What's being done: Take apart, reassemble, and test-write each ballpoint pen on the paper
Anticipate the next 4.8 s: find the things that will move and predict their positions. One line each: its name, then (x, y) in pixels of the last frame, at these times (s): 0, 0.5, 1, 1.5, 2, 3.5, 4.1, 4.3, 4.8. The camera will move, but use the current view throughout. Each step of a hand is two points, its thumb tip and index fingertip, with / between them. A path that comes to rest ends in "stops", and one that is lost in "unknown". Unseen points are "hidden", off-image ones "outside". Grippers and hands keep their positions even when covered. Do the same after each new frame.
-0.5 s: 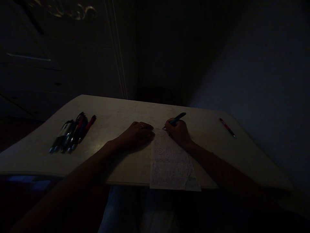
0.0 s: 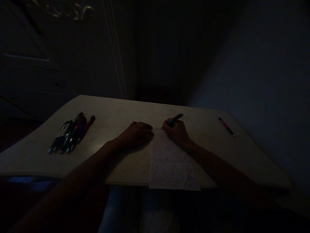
dark teal ballpoint pen: (173, 120) (174, 121) (178, 118) (175, 114) (176, 115) (186, 117) (194, 117) (197, 115) (200, 122)
left hand: (151, 137)/(154, 135) (151, 137)/(154, 135) (150, 137)/(153, 135) (148, 134)/(152, 133) (146, 131)/(151, 129) (145, 131)/(148, 130) (144, 130)/(147, 129) (143, 129)/(146, 128) unknown
right hand: (164, 124)/(164, 127) (165, 124)/(165, 127) (169, 118)/(169, 121) (176, 116)/(173, 103) (176, 117)/(173, 103) (174, 114)/(170, 121) (178, 114)/(177, 110) (181, 110)/(177, 110) (201, 102)/(187, 108)

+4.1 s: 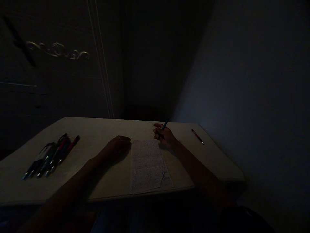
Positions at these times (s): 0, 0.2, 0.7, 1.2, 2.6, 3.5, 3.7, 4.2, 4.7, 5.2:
dark teal ballpoint pen: (163, 129) (164, 128) (169, 132) (168, 131) hidden (202, 140) stops
red ballpoint pen (barrel): hidden hidden hidden hidden hidden hidden hidden hidden (121, 127) (142, 130)
right hand: (156, 128)/(155, 126) (157, 125)/(156, 125) (173, 119)/(163, 123) (178, 117)/(164, 122) (196, 133)/(193, 132) (148, 143)/(146, 142) (149, 144)/(146, 143) (148, 145)/(146, 144) (149, 143)/(146, 143) (150, 137)/(145, 141)

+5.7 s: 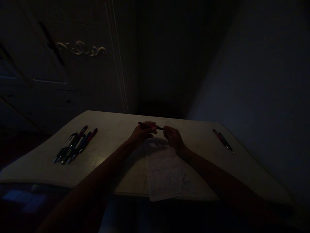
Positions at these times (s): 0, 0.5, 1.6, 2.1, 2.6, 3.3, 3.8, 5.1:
red ballpoint pen (barrel): (152, 126) (156, 128) (154, 130) (153, 129) (153, 130) (151, 129) (151, 130) (158, 131)
small metal pen tip: hidden hidden hidden hidden hidden (167, 132) (180, 131) hidden
left hand: (156, 128)/(154, 124) (153, 126)/(151, 125) (153, 126)/(150, 130) (152, 124)/(148, 131) (151, 124)/(148, 130) (150, 124)/(147, 131) (151, 124)/(148, 130) (157, 134)/(155, 127)
right hand: (165, 126)/(165, 136) (169, 125)/(170, 136) (169, 127)/(168, 133) (166, 131)/(168, 130) (168, 129)/(166, 133) (167, 132)/(168, 131) (181, 132)/(178, 132) (168, 134)/(165, 136)

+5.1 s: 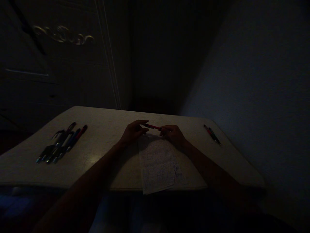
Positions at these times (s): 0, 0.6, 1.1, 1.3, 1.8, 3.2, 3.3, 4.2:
left hand: (150, 130)/(148, 122) (145, 124)/(145, 133) (148, 127)/(144, 134) (147, 127)/(146, 124) (145, 126)/(142, 133) (147, 130)/(146, 122) (147, 132)/(146, 122) (144, 125)/(143, 129)

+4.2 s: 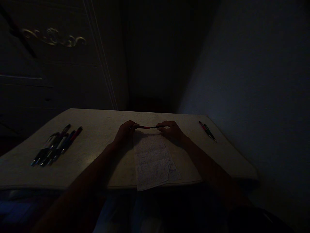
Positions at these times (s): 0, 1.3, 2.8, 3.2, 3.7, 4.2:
black pen grip section: (160, 126) (165, 127) (168, 126) (169, 126) hidden hidden
left hand: (138, 124)/(137, 128) (134, 129)/(136, 128) (139, 131)/(141, 131) (136, 129)/(139, 130) (139, 128)/(140, 130) (141, 127)/(141, 130)
right hand: (158, 128)/(155, 126) (162, 129)/(158, 128) (165, 128)/(163, 122) (166, 127)/(162, 119) (156, 130)/(154, 124) (157, 130)/(156, 130)

